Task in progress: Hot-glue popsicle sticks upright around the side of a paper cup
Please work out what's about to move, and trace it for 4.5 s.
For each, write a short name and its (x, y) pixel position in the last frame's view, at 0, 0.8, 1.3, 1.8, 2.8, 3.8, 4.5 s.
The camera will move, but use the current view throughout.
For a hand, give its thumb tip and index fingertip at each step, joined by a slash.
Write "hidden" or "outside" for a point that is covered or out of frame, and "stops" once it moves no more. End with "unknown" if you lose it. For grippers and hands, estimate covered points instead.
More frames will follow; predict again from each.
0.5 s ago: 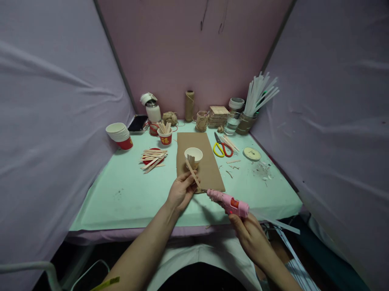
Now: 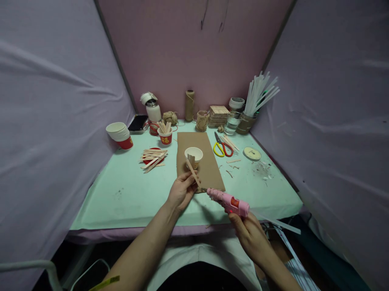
pink hot glue gun: (230, 203) (229, 204) (273, 176) (266, 176) (266, 179) stops
wooden popsicle stick: (193, 173) (193, 173) (196, 177) (202, 186) (215, 172) (205, 163) (201, 161)
left hand: (196, 174)/(195, 172) (195, 174)/(193, 171) (196, 175)/(196, 173) (204, 183)/(203, 183) (187, 178)/(188, 168) (198, 160)/(198, 158) (198, 160)/(197, 158)
right hand: (228, 210)/(215, 200) (225, 212)/(215, 199) (269, 180)/(276, 183) (260, 176)/(263, 169) (224, 158)/(224, 157) (209, 148)/(205, 149) (205, 151)/(201, 154)

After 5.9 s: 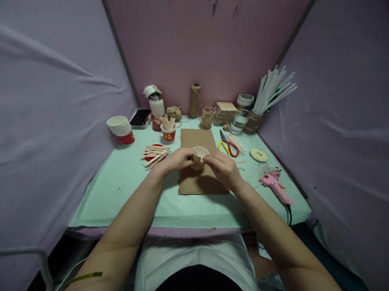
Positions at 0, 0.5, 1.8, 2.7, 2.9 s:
left hand: (195, 163)/(197, 165) (196, 163)/(197, 165) (196, 163)/(198, 167) (205, 163)/(200, 162) (204, 163)/(200, 162)
right hand: (208, 162)/(200, 162) (206, 161)/(200, 159) (205, 160)/(200, 159) (203, 161)/(202, 158) (203, 162)/(203, 153)

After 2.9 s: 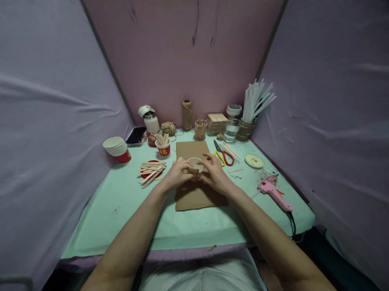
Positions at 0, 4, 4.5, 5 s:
left hand: (198, 176)/(195, 175) (190, 169)/(189, 170) (191, 174)/(191, 162) unknown

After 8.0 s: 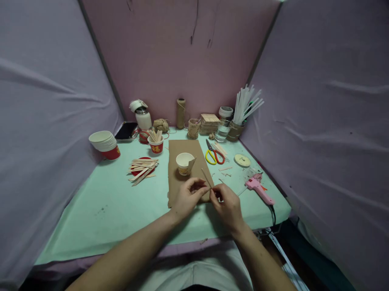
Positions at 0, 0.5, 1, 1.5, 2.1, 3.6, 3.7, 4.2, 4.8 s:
pink hot glue gun: (257, 188) (257, 188) (257, 188) (257, 188) (257, 188) (257, 188) (257, 188) (256, 185) (213, 191)
wooden popsicle stick: (207, 179) (206, 193) (204, 191) (181, 160) (183, 162) hidden (166, 155) (169, 166) (173, 176)
left hand: (208, 188)/(205, 184) (209, 188)/(204, 191) (208, 187)/(205, 189) (190, 167)/(185, 160) (187, 165)/(189, 167) unknown
right hand: (212, 191)/(212, 195) (215, 197)/(216, 195) (252, 186)/(252, 183) (199, 161)/(193, 155) (194, 161)/(191, 164) (244, 172)/(246, 163) (255, 180)/(261, 174) (255, 188)/(261, 185) (215, 200)/(204, 198)

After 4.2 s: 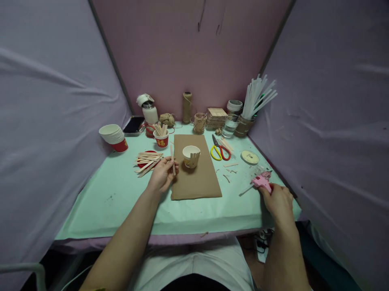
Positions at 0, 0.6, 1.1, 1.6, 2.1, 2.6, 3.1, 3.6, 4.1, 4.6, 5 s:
pink hot glue gun: (263, 183) (212, 187) (203, 189) (203, 190) (202, 191) (203, 191) (203, 192) (204, 192) (204, 193) (202, 194) (199, 197)
wooden popsicle stick: (173, 159) (176, 170) (183, 176) (184, 178) (184, 178) (184, 178) (184, 178) (184, 177) (184, 178) (181, 174) (178, 170)
left hand: (176, 159)/(174, 158) (179, 167)/(180, 167) (185, 175)/(186, 175) (185, 177)/(186, 177) (185, 177)/(186, 177) (185, 177)/(186, 177) (185, 177)/(186, 178) (185, 177)/(186, 177) (186, 177)/(186, 177) (183, 173)/(183, 172) (181, 171)/(180, 170)
right hand: (262, 186)/(268, 183) (217, 194)/(206, 193) (209, 196)/(200, 197) (209, 198)/(200, 198) (209, 199)/(200, 201) (210, 200)/(202, 203) (210, 200)/(201, 202) (210, 201)/(202, 203) (211, 201)/(203, 205) (209, 202)/(201, 203) (206, 204)/(196, 203)

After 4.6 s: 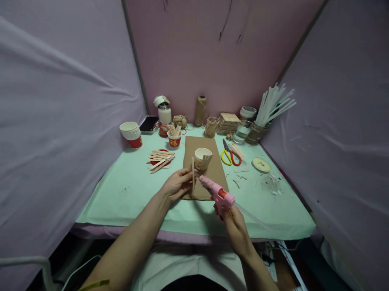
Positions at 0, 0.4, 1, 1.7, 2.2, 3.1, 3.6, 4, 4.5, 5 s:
wooden popsicle stick: (193, 174) (191, 170) (188, 169) (188, 169) (187, 167) (193, 175) stops
left hand: (196, 173)/(195, 172) (194, 171)/(193, 170) (191, 169)/(190, 167) (191, 169)/(190, 167) (189, 167)/(188, 166) (196, 174)/(194, 173) stops

